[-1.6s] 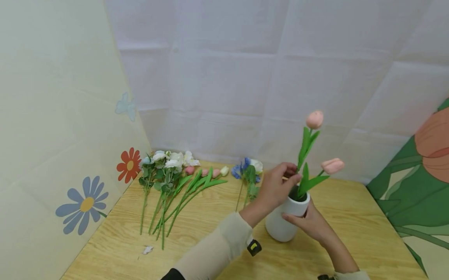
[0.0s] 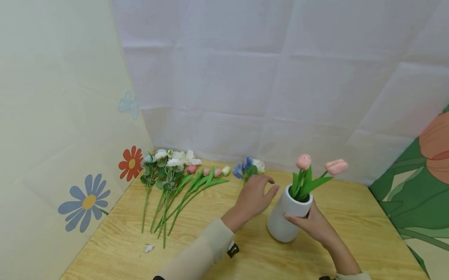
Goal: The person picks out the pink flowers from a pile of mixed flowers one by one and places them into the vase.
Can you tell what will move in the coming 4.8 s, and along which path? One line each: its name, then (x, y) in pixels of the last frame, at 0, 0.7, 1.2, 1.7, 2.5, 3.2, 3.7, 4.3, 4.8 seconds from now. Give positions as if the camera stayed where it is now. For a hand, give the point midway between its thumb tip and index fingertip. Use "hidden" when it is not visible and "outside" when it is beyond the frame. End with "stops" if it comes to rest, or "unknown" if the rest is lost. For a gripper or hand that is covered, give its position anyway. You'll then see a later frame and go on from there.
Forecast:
left hand: (286, 185) (261, 187) (244, 187) (231, 190) (217, 191) (203, 193) (198, 194) (195, 200) (193, 199)

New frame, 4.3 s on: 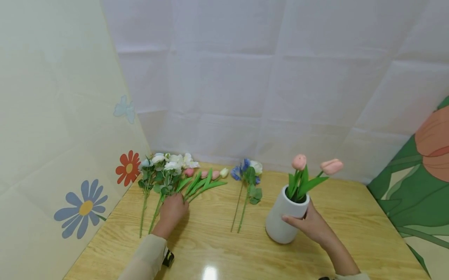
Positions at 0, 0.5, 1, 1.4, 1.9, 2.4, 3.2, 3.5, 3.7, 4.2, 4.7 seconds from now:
pink tulip with green leaves: (189, 188) (189, 190) (188, 190) (188, 189) (188, 187) (192, 188) (198, 185) (199, 184) (201, 182) (209, 175) (219, 169)
left hand: (193, 202) (191, 202) (191, 202) (192, 201) (195, 199) (199, 196) (207, 194) (209, 192) (211, 191) (220, 186) (229, 182)

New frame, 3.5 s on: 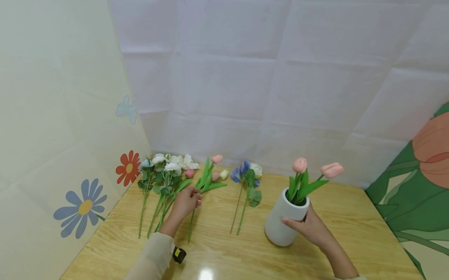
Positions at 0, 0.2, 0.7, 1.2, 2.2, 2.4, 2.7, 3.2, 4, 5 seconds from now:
pink tulip with green leaves: (201, 185) (204, 183) (211, 176) (222, 170) (244, 163) (247, 162) (251, 160) (264, 149) (275, 140) (298, 159)
left hand: (208, 193) (211, 192) (220, 188) (230, 183) (255, 181) (258, 180) (264, 177) (278, 166) (293, 153) (306, 177)

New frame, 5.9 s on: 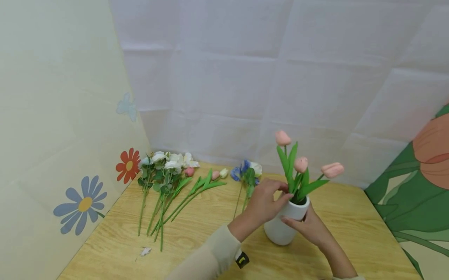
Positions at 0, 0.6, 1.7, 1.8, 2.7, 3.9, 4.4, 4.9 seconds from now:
pink tulip with green leaves: (289, 176) (289, 189) stops
left hand: (301, 193) (296, 195) (256, 199) (253, 199) (230, 197) (209, 196) (203, 196) (199, 198)

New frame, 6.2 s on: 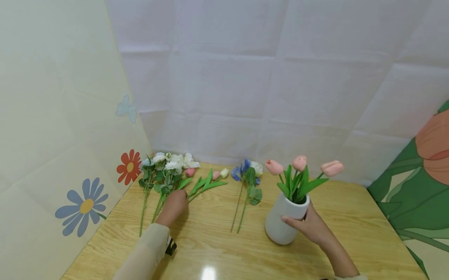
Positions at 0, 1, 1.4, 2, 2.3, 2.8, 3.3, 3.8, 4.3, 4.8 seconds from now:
pink tulip with green leaves: (195, 188) (195, 188) (193, 188) (190, 184) (190, 182) (191, 179) (193, 176) (197, 170) (200, 166) (202, 160)
left hand: (194, 199) (193, 200) (192, 199) (191, 196) (192, 193) (196, 189) (198, 186) (201, 182) (203, 180) (207, 173)

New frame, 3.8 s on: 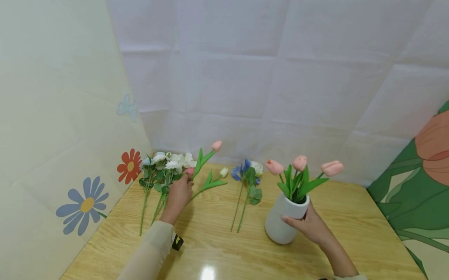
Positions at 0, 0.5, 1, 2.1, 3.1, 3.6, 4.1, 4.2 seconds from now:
pink tulip with green leaves: (197, 170) (200, 165) (202, 160) (207, 150) (215, 143) (220, 141) (229, 138) (230, 138)
left hand: (201, 181) (203, 179) (207, 173) (215, 164) (228, 161) (235, 158) (246, 156) (247, 156)

